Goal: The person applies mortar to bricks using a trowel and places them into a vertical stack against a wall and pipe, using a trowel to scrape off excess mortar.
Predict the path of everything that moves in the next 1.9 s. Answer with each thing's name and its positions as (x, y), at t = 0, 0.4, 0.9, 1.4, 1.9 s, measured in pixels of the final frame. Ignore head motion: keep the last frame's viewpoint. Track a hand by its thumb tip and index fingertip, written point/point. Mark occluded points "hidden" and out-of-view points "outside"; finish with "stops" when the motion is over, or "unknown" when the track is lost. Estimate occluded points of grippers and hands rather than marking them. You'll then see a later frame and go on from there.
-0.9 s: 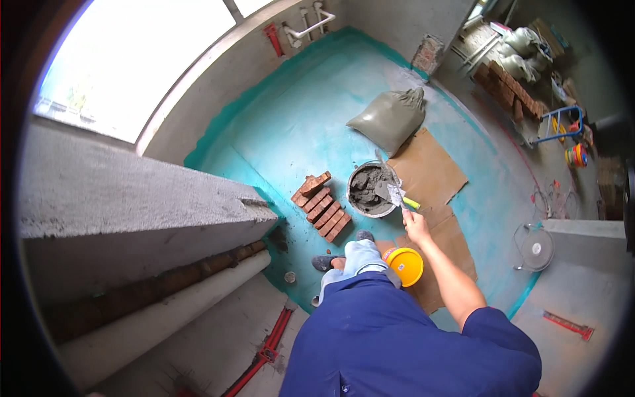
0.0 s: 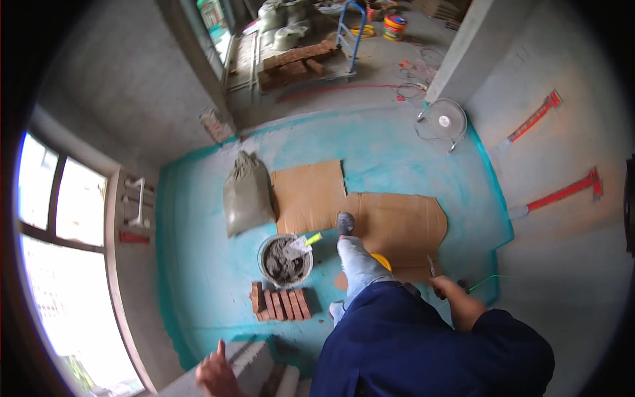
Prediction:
narrow steel brick trowel: (433, 271) (434, 219) (430, 159) (414, 123) hidden
left hand: (210, 366)/(222, 359) (364, 43)/(372, 84) outside outside (366, 25)/(364, 28)
right hand: (428, 278)/(433, 287) (419, 242)/(422, 248) (425, 167)/(429, 177) (410, 127)/(413, 129) (417, 76)/(418, 80)

